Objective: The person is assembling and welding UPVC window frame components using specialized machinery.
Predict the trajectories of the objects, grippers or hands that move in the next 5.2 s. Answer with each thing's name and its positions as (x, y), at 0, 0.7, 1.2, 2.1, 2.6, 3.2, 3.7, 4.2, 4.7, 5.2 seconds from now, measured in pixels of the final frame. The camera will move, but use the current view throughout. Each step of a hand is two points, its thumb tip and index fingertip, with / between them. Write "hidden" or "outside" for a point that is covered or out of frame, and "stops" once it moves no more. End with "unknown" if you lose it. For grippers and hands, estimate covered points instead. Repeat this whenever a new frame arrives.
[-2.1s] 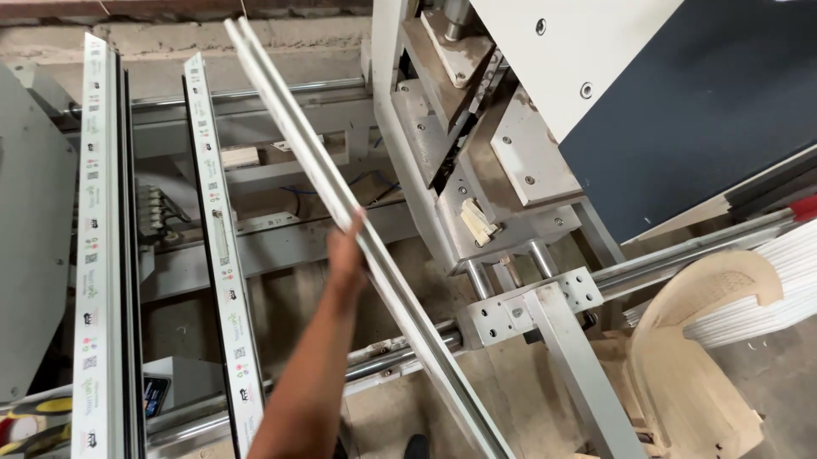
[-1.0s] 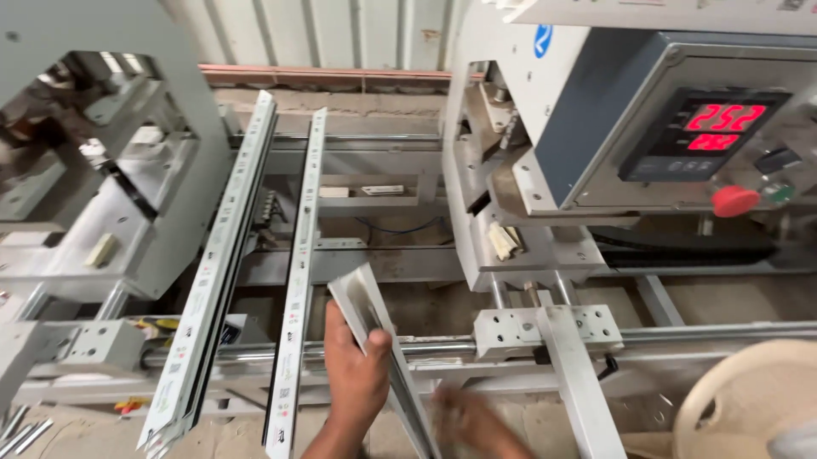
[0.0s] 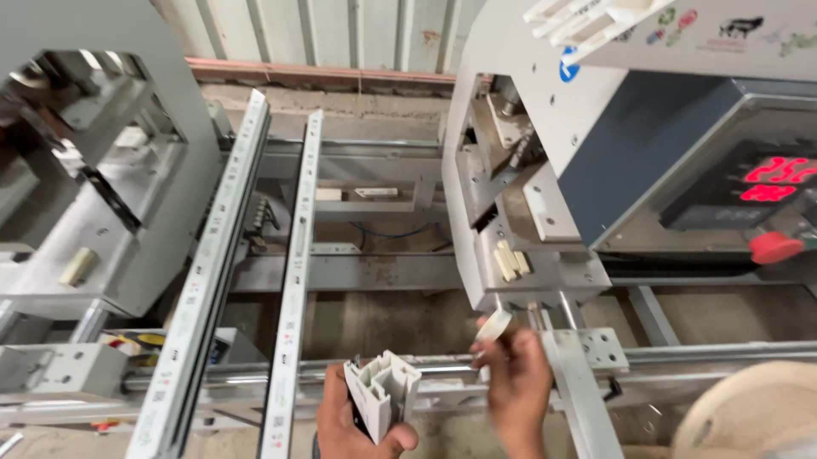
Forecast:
white mitred UPVC profile: (383, 395) (417, 451) outside outside outside outside outside outside outside outside
small cream insert block: (493, 328) outside outside outside outside outside outside outside outside outside
left hand: (409, 436)/(375, 368) outside/(396, 417) outside/(367, 439) outside/(395, 452) outside/(383, 440) outside/(397, 428) outside/(414, 449) outside/(425, 458) outside/(399, 447) outside
right hand: (489, 338)/(494, 327) outside/(467, 457) outside outside/(438, 418) outside outside outside/(468, 419) outside/(425, 405) outside/(405, 411) outside/(405, 455)

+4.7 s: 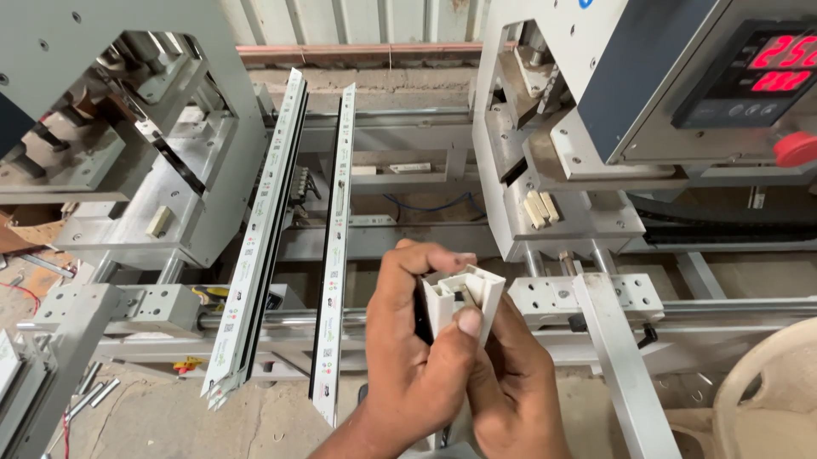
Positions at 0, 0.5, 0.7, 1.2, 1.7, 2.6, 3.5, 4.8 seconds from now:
white mitred UPVC profile: (462, 303) (476, 325) (466, 322) (409, 319) (250, 243) (238, 360) (355, 195) (374, 134)
small cream insert block: (462, 310) (472, 325) (466, 319) (392, 239) (38, 110) hidden hidden hidden
left hand: (469, 315)/(457, 271) (476, 345)/(472, 277) (471, 338)/(464, 271) (395, 264)/(384, 195) (16, 122)/outside (100, 333)/(138, 311) (286, 268)/(267, 275) unknown
right hand: (461, 335)/(458, 280) (474, 366)/(458, 304) (462, 362)/(453, 300) (402, 308)/(394, 243) (400, 381)/(407, 354) (347, 399)/(341, 346) (414, 196)/(395, 168) (430, 138)/(423, 118)

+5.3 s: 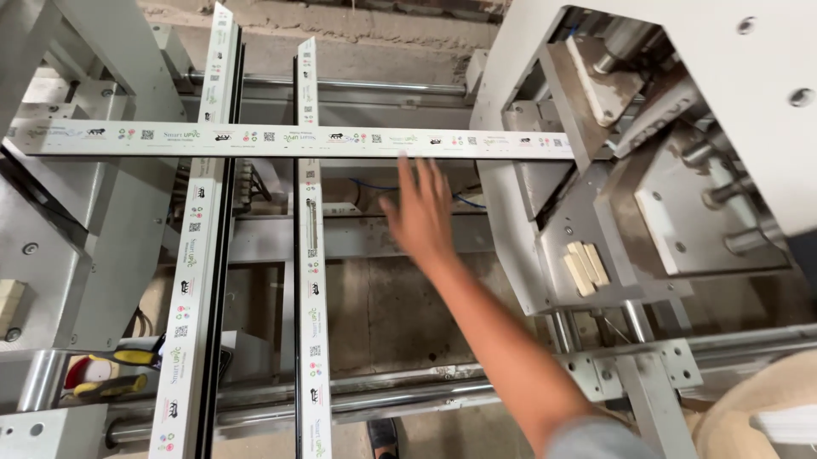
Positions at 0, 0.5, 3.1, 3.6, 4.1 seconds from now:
right hand: (388, 204)/(406, 160) outside unknown

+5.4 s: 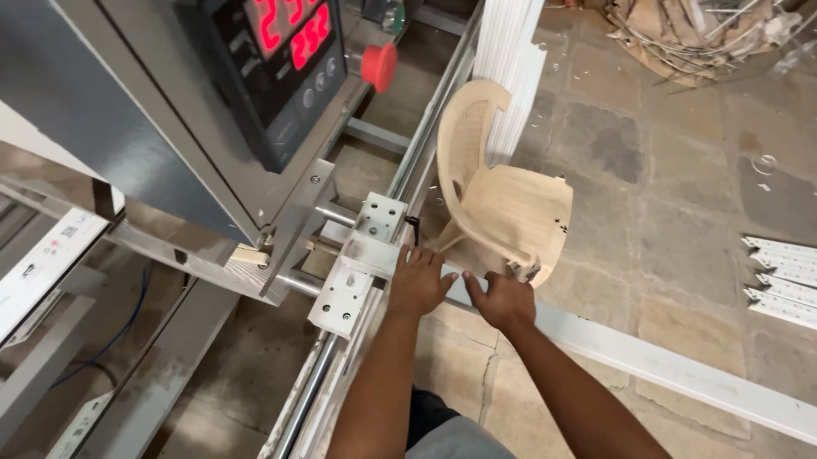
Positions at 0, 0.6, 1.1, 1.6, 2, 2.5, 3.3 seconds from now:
welding head with control panel and support arm: (217, 153) (186, 212) (212, 218) (219, 212) (220, 213) (222, 244) (208, 231)
black locking lever: (415, 228) (415, 228) (415, 228) (415, 228) (415, 228) (429, 242) (424, 241)
left hand: (455, 276)/(440, 261) (464, 295)/(447, 306) (468, 288)/(452, 302) (471, 289)/(459, 300) (470, 292)/(456, 306) (468, 300)/(462, 308) (471, 300)/(460, 308)
right hand: (465, 275)/(485, 295) (468, 308)/(500, 325) (440, 255)/(438, 257) (438, 237)/(424, 255) (431, 229)/(423, 246) (421, 241)/(415, 256) (413, 246)/(415, 253)

